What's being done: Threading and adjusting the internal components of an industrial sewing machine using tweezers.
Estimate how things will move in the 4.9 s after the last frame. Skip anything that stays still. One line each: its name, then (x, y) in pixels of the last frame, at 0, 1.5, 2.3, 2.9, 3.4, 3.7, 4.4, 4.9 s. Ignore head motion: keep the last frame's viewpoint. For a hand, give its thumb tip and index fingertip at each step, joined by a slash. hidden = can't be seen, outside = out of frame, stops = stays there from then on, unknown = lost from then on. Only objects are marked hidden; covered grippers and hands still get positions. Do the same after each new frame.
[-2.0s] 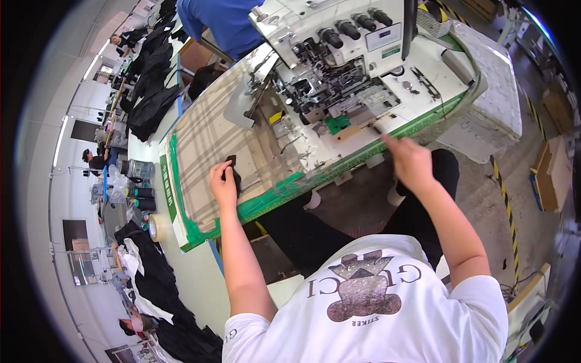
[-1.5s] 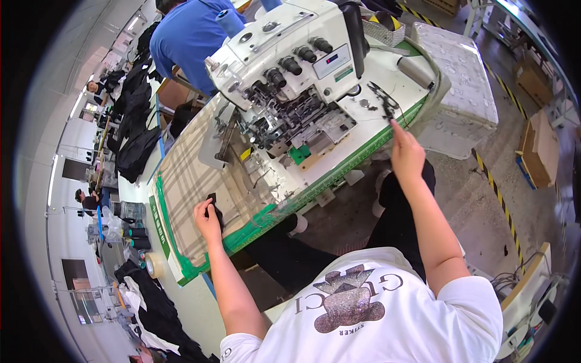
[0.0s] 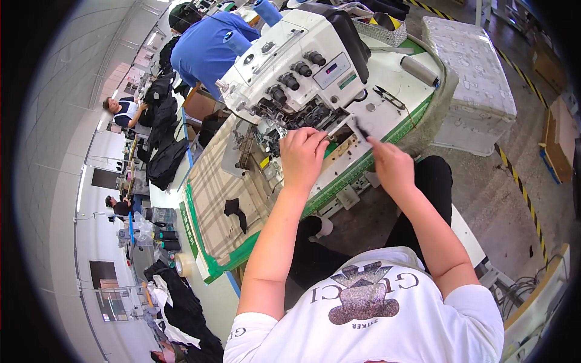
metal tweezers: (368, 138) (376, 130) hidden hidden hidden hidden (339, 166) (358, 169)
small black fabric scrap: (361, 130) (364, 128) (344, 115) (343, 117) (317, 150) (314, 157) (328, 160) (346, 163)
left hand: (326, 143)/(325, 135) (345, 154)/(342, 150) (342, 169)/(336, 167) (333, 184)/(327, 178) (330, 192)/(327, 185) (330, 195)/(328, 189) (347, 208)/(343, 203) (361, 213)/(359, 209)
right hand: (372, 156)/(366, 143) (390, 134)/(386, 127) (357, 130)/(356, 128) (356, 131)/(357, 126) (332, 152)/(330, 146) (329, 159)/(326, 153) (353, 180)/(340, 167) (371, 176)/(362, 164)

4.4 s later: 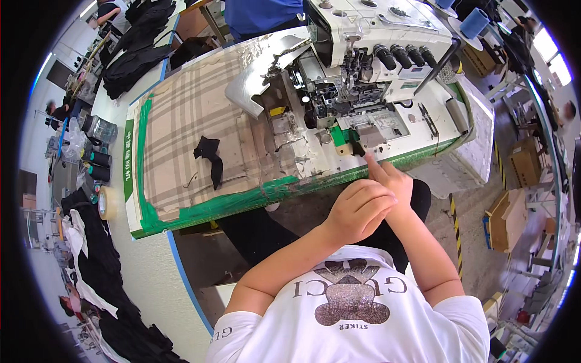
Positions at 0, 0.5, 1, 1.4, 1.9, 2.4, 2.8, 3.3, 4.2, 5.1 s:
metal tweezers: (365, 155) (381, 166) (394, 169) (404, 171) (399, 167) (394, 162) (412, 171) (430, 166) (369, 187) (403, 202)
small black fabric scrap: (356, 143) (371, 155) (398, 139) (392, 163) (377, 161) (387, 151) (404, 156) (427, 151) (361, 162) (324, 146)
left hand: (391, 206)/(394, 200) (389, 214)/(393, 209) (385, 222)/(392, 217) (384, 223)/(392, 218) (387, 226)/(397, 221) (379, 236)/(388, 226) (327, 249)/(341, 235) (265, 137)/(266, 131) (366, 174)/(369, 179) (327, 166)/(315, 171)
right hand: (372, 175)/(367, 157) (389, 178)/(388, 165) (410, 156)/(407, 146) (414, 175)/(410, 163) (398, 178)/(393, 168) (401, 171)/(400, 163) (419, 177)/(418, 171) (431, 174)/(431, 168) (371, 196)/(361, 195) (401, 218)/(394, 216)

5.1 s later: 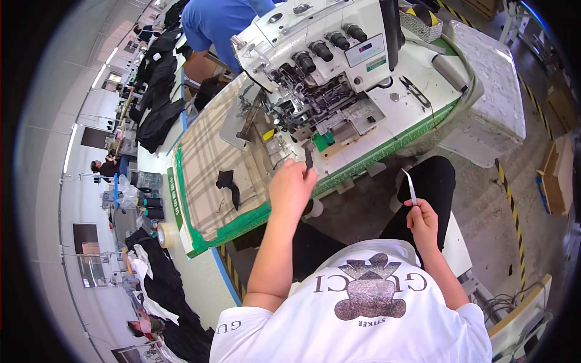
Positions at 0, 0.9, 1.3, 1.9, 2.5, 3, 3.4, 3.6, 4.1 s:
metal tweezers: (411, 188) (412, 179) (396, 165) (318, 122) (363, 103) (354, 100) (351, 100) (355, 99) (328, 93)
left hand: (315, 173)/(307, 180) (340, 156)/(335, 153) (311, 134)/(321, 132) (315, 155)/(315, 141) (317, 141)/(321, 125) (309, 146)/(315, 137) (310, 139)/(313, 133) (316, 142)/(320, 131) (335, 147)/(336, 137)
right hand: (412, 206)/(405, 204) (410, 197)/(405, 196) (385, 176)/(381, 174) (347, 121)/(335, 115) (346, 114)/(332, 107) (344, 113)/(331, 109) (345, 112)/(330, 109) (349, 112)/(335, 112) (339, 105)/(330, 101)

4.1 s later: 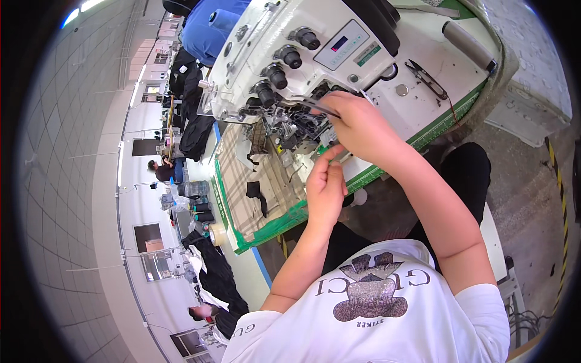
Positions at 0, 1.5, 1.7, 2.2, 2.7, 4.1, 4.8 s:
metal tweezers: (318, 106) (426, 191) hidden hidden hidden (338, 150) (361, 154)
blue sewing thread: hidden (406, 178) (438, 175) (470, 163) (436, 175) stops
left hand: (337, 162)/(341, 148) (281, 127)/(275, 127) (281, 131)/(277, 131) (274, 134)/(272, 134) (247, 154)/(245, 153) (205, 128)/(208, 129) (234, 130)/(227, 125)
right hand: (331, 118)/(322, 114) (427, 203)/(417, 201) (482, 202)/(474, 200) (560, 230)/(558, 224) (551, 192)/(551, 180) (345, 167)/(342, 165) (366, 173)/(365, 171)

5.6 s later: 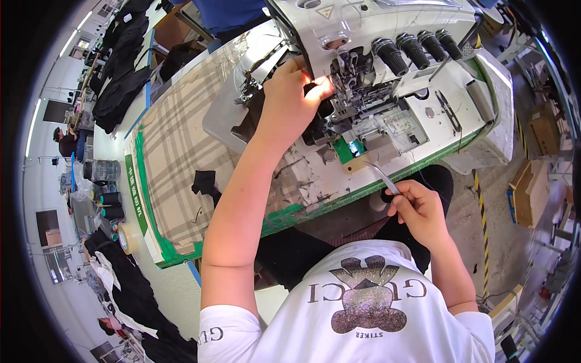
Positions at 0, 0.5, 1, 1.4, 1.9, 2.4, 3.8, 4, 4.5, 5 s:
metal tweezers: (387, 181) (358, 151) (314, 134) (290, 165) (304, 193) (330, 196) (360, 156) (322, 119) (333, 101) (332, 106)
left hand: (332, 89)/(325, 81) (311, 81)/(302, 80) (307, 81)/(302, 77) (329, 95)/(316, 82) (327, 80)/(318, 74) (294, 73)/(288, 74) (323, 95)/(312, 94) (328, 96)/(317, 95) (328, 102)/(325, 96) (328, 101)/(323, 98)
right hand: (397, 198)/(390, 194) (356, 157)/(346, 161) (313, 129)/(299, 135) (288, 139)/(274, 151) (303, 195)/(294, 205) (329, 202)/(320, 208) (362, 145)/(363, 135) (344, 103)/(345, 94) (340, 85)/(346, 85) (335, 97)/(344, 99)

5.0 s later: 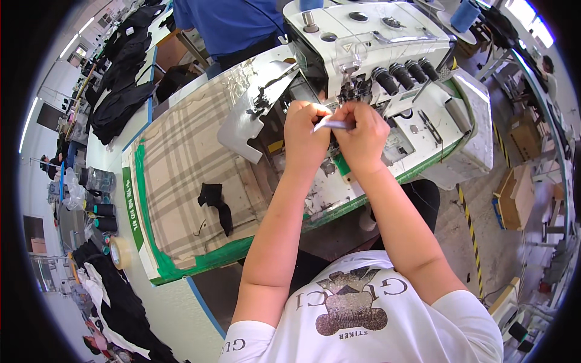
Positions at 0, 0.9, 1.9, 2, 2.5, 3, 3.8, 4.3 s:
metal tweezers: (333, 124) (360, 125) (373, 141) (376, 143) (365, 161) (326, 151) (335, 153) (349, 160)
left hand: (328, 120)/(325, 118) (325, 118)/(319, 118) (300, 106)/(299, 109) (293, 102)/(295, 105) (300, 106)/(296, 105) (308, 107)/(304, 108) (322, 121)/(320, 126) (333, 119)/(333, 120)
right hand: (336, 117)/(344, 118) (366, 107)/(376, 106) (374, 118)/(375, 112) (375, 121)/(375, 115) (362, 139)/(360, 131) (334, 133)/(334, 129) (340, 139)/(338, 132) (346, 149)/(349, 148)

